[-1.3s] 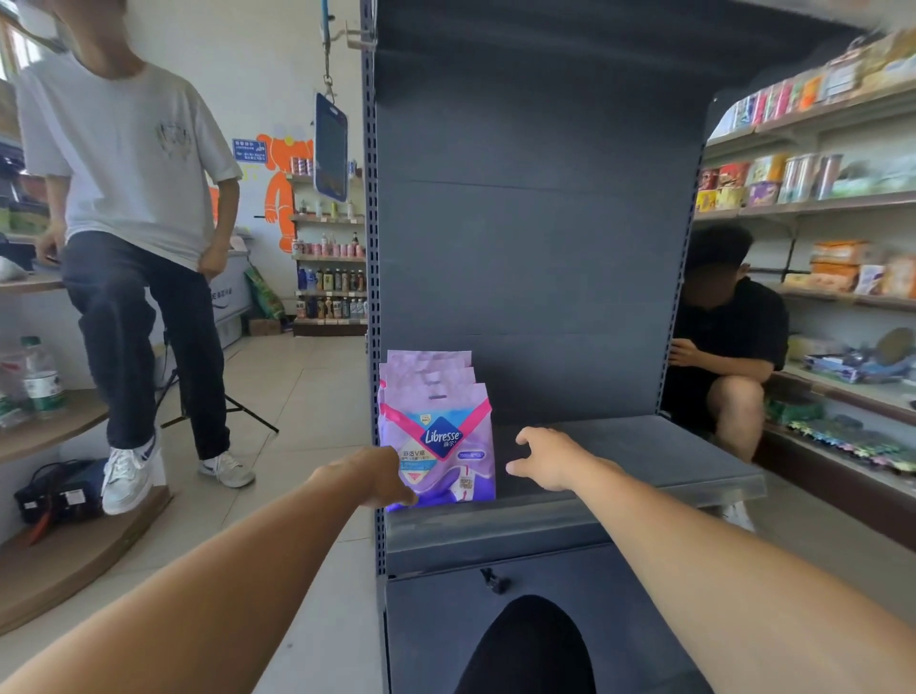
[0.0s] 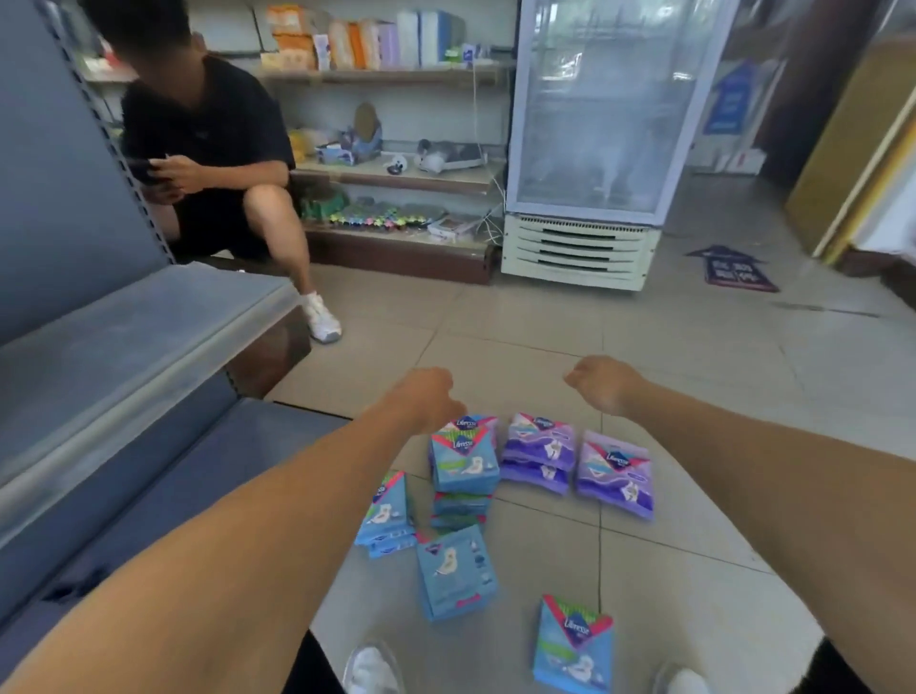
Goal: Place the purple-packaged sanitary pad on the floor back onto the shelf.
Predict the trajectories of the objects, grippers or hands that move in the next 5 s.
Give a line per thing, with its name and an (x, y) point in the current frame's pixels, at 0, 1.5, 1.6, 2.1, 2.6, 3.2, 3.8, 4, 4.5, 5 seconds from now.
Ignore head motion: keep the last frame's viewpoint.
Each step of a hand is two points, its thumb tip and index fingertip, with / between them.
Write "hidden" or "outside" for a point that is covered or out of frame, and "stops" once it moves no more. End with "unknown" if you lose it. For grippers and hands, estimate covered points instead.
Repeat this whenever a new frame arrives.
purple Libresse pad pack: (541, 439) (547, 438) (550, 438) (559, 431) (551, 379) (352, 286) outside outside outside outside
purple Libresse pad pack: (615, 472) (612, 469) (612, 467) (642, 456) (616, 386) (418, 271) outside outside outside outside
left hand: (460, 401)/(445, 381) (554, 444)/(516, 411) (555, 444)/(518, 409) (552, 431)/(531, 413) (555, 390)/(543, 369) (361, 267)/(359, 266) outside outside outside outside
right hand: (565, 370)/(576, 378) (609, 471)/(629, 483) (610, 469)/(629, 481) (649, 460)/(660, 464) (631, 396)/(633, 393) (440, 282)/(440, 283) outside outside outside outside

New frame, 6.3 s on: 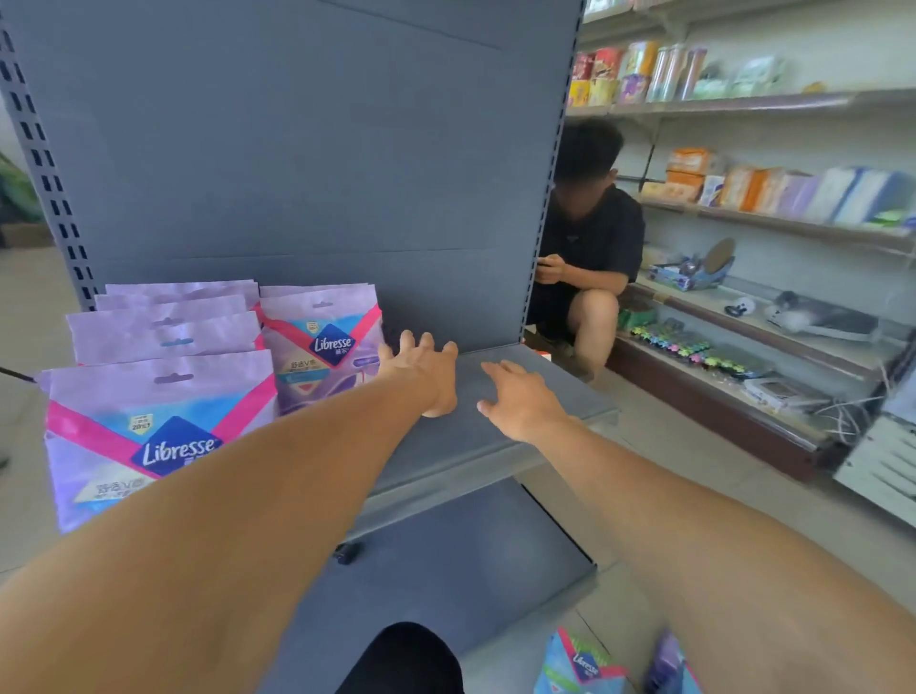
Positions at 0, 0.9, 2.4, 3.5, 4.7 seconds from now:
purple Libresse pad pack: (738, 669) (738, 669) (728, 668) (784, 602) (360, 307)
purple Libresse pad pack: (666, 665) (666, 665) outside (823, 532) (375, 371)
left hand: (429, 397)/(444, 345) (771, 611)/(776, 557) (697, 658)/(685, 644) (742, 503)/(732, 492) (345, 399)/(345, 329)
right hand: (480, 399)/(485, 359) outside outside (865, 562)/(862, 565) (386, 403)/(406, 354)

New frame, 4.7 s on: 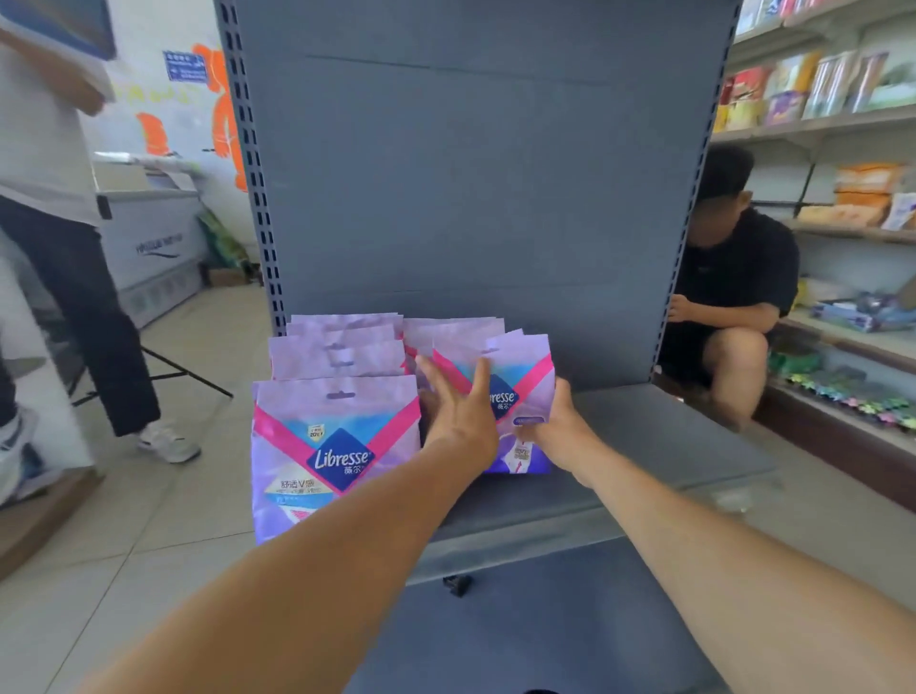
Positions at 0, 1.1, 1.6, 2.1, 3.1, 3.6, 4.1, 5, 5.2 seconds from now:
purple Libresse pad pack: outside outside outside outside outside outside outside (493, 417) (486, 419)
left hand: (475, 426)/(479, 359) (567, 440)/(593, 386) (808, 558)/(831, 504) outside outside outside outside (458, 436)/(473, 366) (470, 434)/(457, 372)
right hand: (513, 434)/(534, 387) (555, 447)/(586, 406) (910, 604)/outside outside outside outside outside (518, 456)/(548, 373) (519, 465)/(536, 378)

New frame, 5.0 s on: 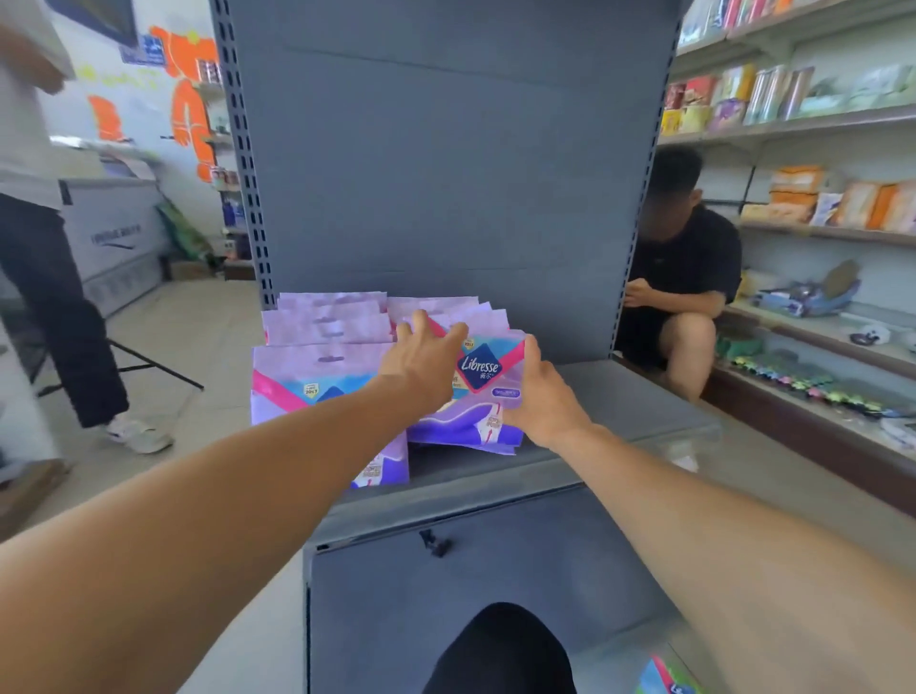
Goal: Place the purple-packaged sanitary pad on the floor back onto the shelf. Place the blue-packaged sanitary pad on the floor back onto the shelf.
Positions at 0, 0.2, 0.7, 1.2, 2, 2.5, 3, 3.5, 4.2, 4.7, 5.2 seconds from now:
blue Libresse pad pack: outside outside outside outside outside outside outside outside outside (827, 439) (681, 364)
blue Libresse pad pack: hidden hidden hidden hidden outside outside outside outside (779, 542) (660, 391) (575, 338)
left hand: (442, 392)/(454, 332) (453, 392)/(440, 339) (466, 394)/(455, 344) (599, 404)/(612, 379) (787, 602)/(794, 574) outside outside outside (759, 539)/(743, 504) (631, 388)/(614, 352) (552, 343)/(538, 296)
right hand: (494, 411)/(520, 338) (495, 420)/(510, 343) (498, 418)/(516, 345) (635, 413)/(645, 379) outside outside outside outside outside (856, 454)/(843, 435) (703, 368)/(696, 355)

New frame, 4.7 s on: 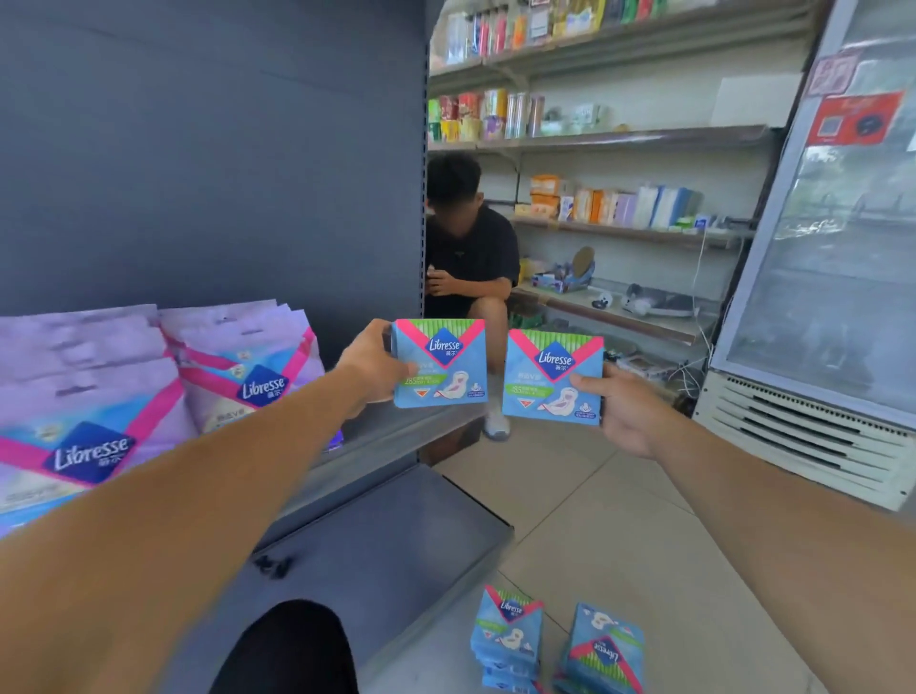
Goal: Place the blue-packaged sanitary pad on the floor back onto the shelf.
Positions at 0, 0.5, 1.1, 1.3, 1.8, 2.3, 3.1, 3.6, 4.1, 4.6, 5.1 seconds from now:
blue Libresse pad pack: (552, 376) (454, 336) (409, 341) (400, 347) (361, 326) (346, 348) (334, 346) stops
blue Libresse pad pack: (439, 362) (364, 327) (339, 279) (343, 285) (338, 293) (326, 323) (330, 316) (335, 316) (329, 315) stops
left hand: (418, 364)/(403, 335) (346, 335)/(328, 293) (320, 288)/(305, 255) (317, 283)/(306, 267) (307, 294)/(308, 295) (288, 325)/(299, 329) (301, 318)/(313, 330) (310, 347)/(325, 320) (315, 338)/(325, 316) (304, 325)/(324, 317) (417, 337)/(430, 328)
right hand: (566, 383)/(562, 371) (468, 338)/(465, 329) (418, 344)/(422, 336) (409, 350)/(410, 340) (370, 324)/(369, 319) (352, 351)/(354, 347) (338, 362)/(355, 350) (334, 364)/(349, 363) (339, 382)/(324, 371) (366, 363)/(356, 346) (459, 357)/(466, 338)

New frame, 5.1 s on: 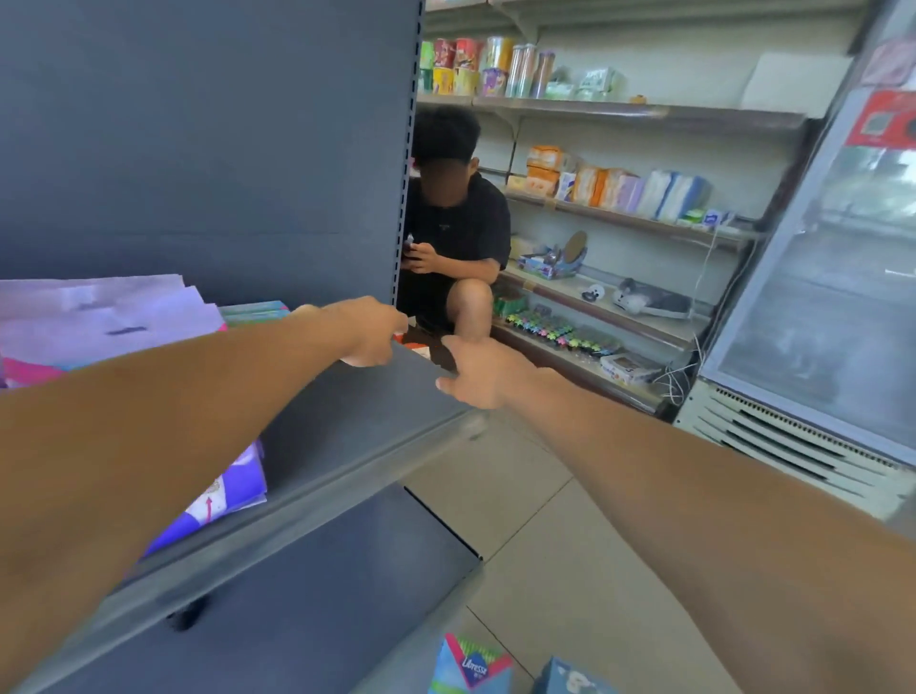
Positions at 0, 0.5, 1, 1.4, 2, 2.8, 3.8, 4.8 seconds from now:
blue Libresse pad pack: (575, 680) (575, 680) (575, 680) (575, 680) outside (644, 584) (391, 356) (284, 366)
blue Libresse pad pack: hidden outside outside outside outside (555, 551) (229, 265) (285, 253)
left hand: (383, 346)/(401, 332) (545, 529)/(553, 481) (574, 679)/(562, 625) outside/(551, 676) outside/(556, 673) (544, 541)/(548, 511) (163, 244)/(188, 188) (240, 243)/(256, 209)
right hand: (438, 378)/(448, 348) (649, 545)/(670, 523) outside outside outside (680, 605)/(684, 583) (414, 355)/(425, 314) (303, 359)/(301, 329)

